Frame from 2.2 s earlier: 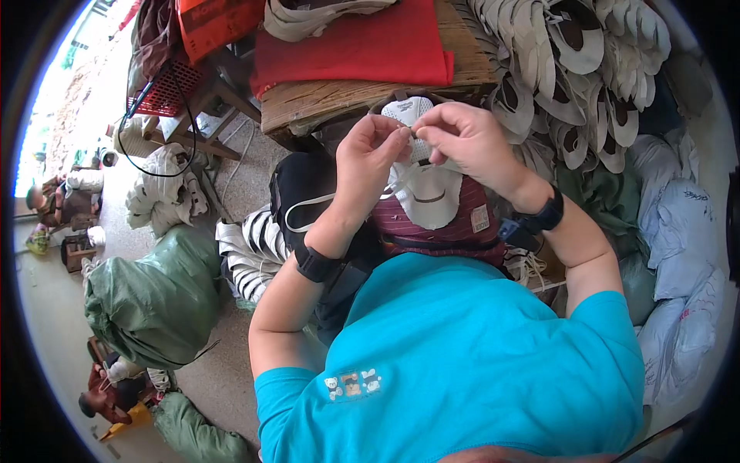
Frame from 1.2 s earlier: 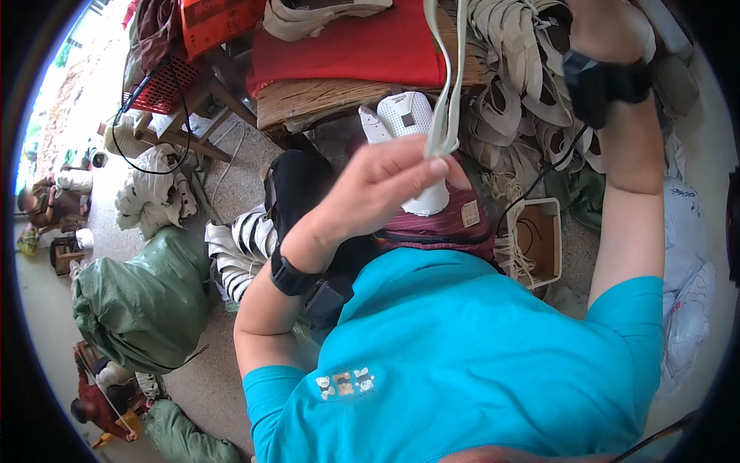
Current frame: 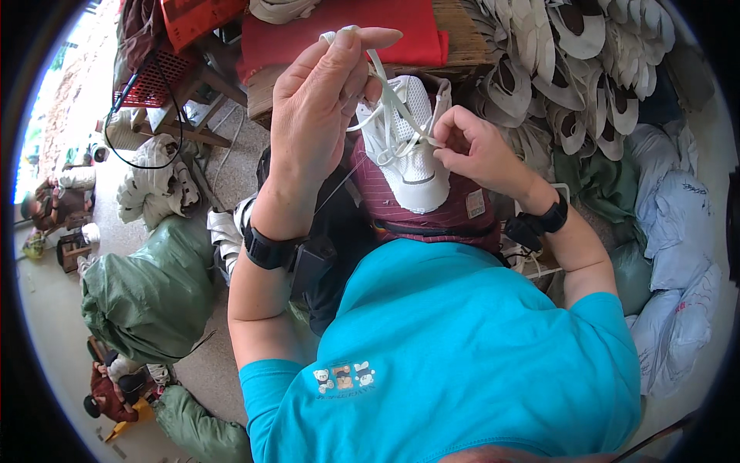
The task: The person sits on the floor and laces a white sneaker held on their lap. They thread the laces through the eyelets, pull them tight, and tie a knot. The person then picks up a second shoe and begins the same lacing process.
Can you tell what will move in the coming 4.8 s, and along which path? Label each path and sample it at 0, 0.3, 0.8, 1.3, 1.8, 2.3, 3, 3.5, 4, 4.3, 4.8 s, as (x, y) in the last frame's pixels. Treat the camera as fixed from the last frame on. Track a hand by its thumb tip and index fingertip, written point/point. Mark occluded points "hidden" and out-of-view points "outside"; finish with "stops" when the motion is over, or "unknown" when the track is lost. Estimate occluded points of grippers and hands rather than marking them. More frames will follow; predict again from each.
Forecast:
white shoelace: (393, 116) (395, 116) (406, 118) (378, 91) (391, 127) (414, 137) stops
left hand: (343, 30)/(392, 35) (332, 23)/(386, 31) outside outside (190, 166)/(191, 159) (168, 196)/(173, 181) (387, 147)/(391, 163) (388, 142)/(380, 155) (391, 143)/(372, 147) (379, 145)/(386, 120) (394, 133)/(386, 132)
right hand: (439, 153)/(444, 140) (438, 143)/(442, 133) (427, 141)/(436, 129) (405, 119)/(388, 111) (513, 69)/(509, 76) (605, 122)/(600, 119) (444, 128)/(447, 138) (448, 132)/(456, 138) (444, 137)/(452, 137) (442, 127)/(442, 112) (428, 127)/(442, 122)

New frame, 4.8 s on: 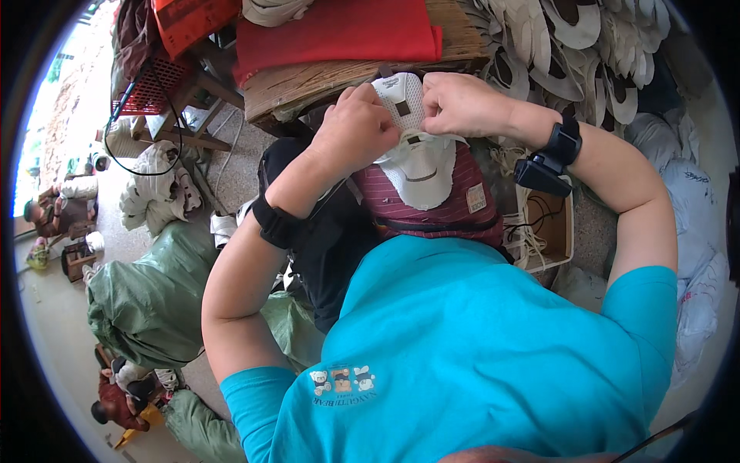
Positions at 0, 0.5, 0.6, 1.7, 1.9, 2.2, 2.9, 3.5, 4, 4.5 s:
white sneaker upper: (412, 139) (413, 134) (410, 136) (410, 122) (413, 124) (411, 143) (412, 133) (398, 139) (404, 137) (408, 138)
white shoelace: (412, 135) (415, 119) (410, 124) (417, 94) (426, 92) (428, 95) (410, 104) (392, 127) (404, 125) (408, 129)
left hand: (391, 130)/(383, 129) (408, 57)/(411, 75) (389, 34)/(394, 46) (377, 125)/(364, 127) (374, 106)/(368, 96) (429, 92)/(441, 72) (289, 42)/(301, 45) (190, 142)/(195, 137) (155, 172)/(159, 162) (274, 118)/(286, 111)
right hand: (424, 122)/(439, 117) (419, 87)/(414, 95) (412, 88)/(406, 101) unknown

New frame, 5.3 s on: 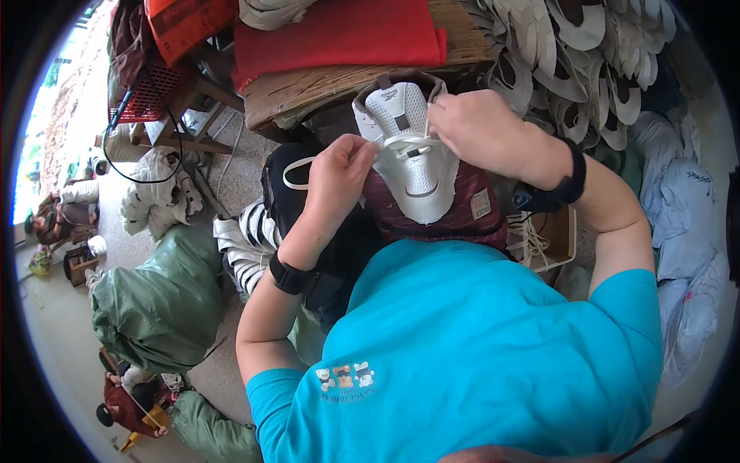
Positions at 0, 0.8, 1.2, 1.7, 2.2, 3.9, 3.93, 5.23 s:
white shoelace: (409, 142) (408, 140) (411, 138) (401, 136) (410, 141) (386, 145) (383, 145) (404, 129)
left hand: (371, 144)/(369, 153) (374, 134)/(376, 111) (387, 126)/(380, 129) (343, 81)/(364, 91) (390, 123)/(398, 119) (339, 114)/(348, 109) (329, 110)/(341, 103) (389, 127)/(384, 120)
right hand: (442, 133)/(441, 118) (434, 123)/(441, 119) (420, 104)/(422, 110) (413, 103)/(420, 110) (419, 107)/(414, 100) (389, 118)/(383, 111) (384, 115)/(379, 108) (398, 103)/(394, 93)

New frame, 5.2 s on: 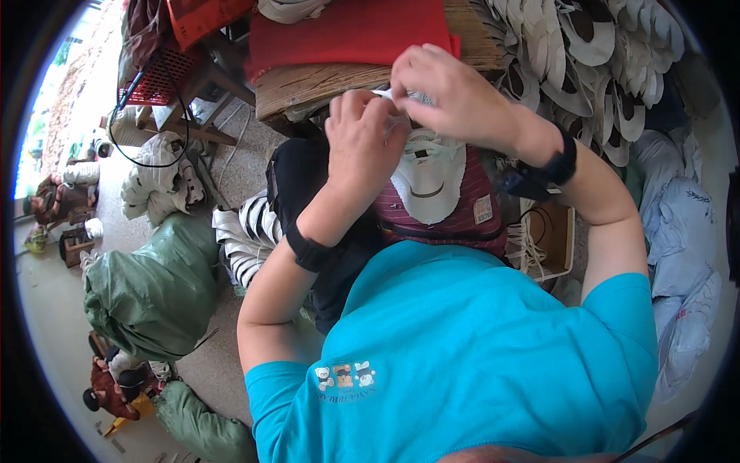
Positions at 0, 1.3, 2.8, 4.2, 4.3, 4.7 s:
white shoelace: (414, 130) (426, 139) (422, 141) stops
left hand: (399, 128)/(395, 120) (407, 148)/(396, 136) (397, 120)/(388, 115) (301, 130)/(293, 112) (353, 129)/(347, 107) (395, 130)/(390, 112)
right hand: (411, 104)/(408, 93) (449, 68)/(444, 73) (444, 135)/(445, 127) (431, 122)/(441, 108) (434, 127)/(446, 114) (437, 116)/(442, 106)

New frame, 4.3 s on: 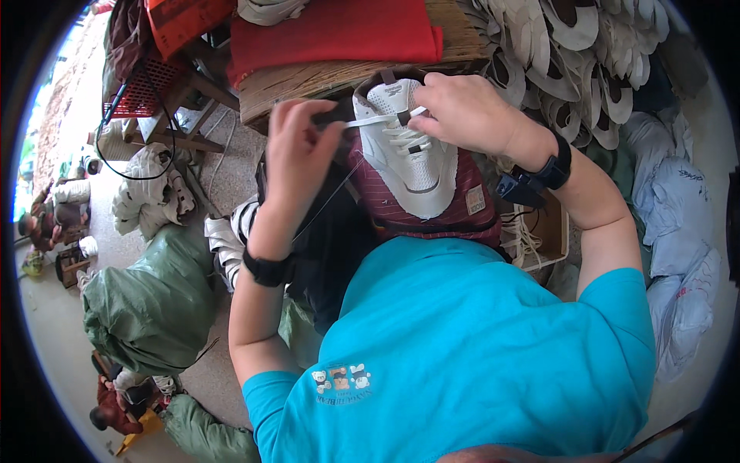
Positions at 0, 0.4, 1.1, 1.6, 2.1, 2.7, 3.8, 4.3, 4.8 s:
left hand: (338, 127)/(330, 106) (380, 126)/(374, 108) (355, 154)/(359, 141) (288, 125)/(290, 120) (353, 117)/(364, 127) (252, 131)/(255, 110) (339, 114)/(351, 120) (368, 129)/(377, 145) (373, 119)/(370, 96)
right hand: (420, 120)/(431, 106) (422, 109)/(427, 98) (428, 126)/(427, 118) (490, 93)/(486, 99) (602, 73)/(598, 64) (438, 112)/(440, 115) (444, 112)/(439, 100) (420, 93)/(425, 105) (425, 112)/(429, 106)

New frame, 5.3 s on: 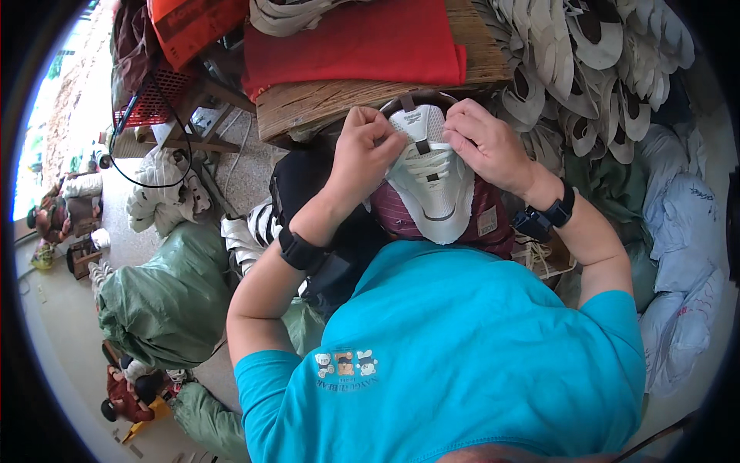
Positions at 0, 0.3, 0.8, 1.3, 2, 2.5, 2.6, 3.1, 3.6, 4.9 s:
left hand: (404, 138)/(398, 143) (402, 52)/(407, 66) (399, 97)/(409, 112) (321, 120)/(346, 125) (363, 137)/(373, 148) (380, 156)/(384, 171) (378, 154)/(381, 170) (387, 151)/(377, 153) (394, 136)/(392, 127) (263, 219)/(266, 217)
right hand: (451, 137)/(449, 134) (420, 126)/(418, 122) (433, 89)/(409, 82) (486, 94)/(480, 78) (471, 128)/(475, 123) (467, 129)/(457, 105) (467, 128)/(455, 106) (465, 128)/(453, 112) (462, 124)/(458, 120) (438, 121)/(438, 113)

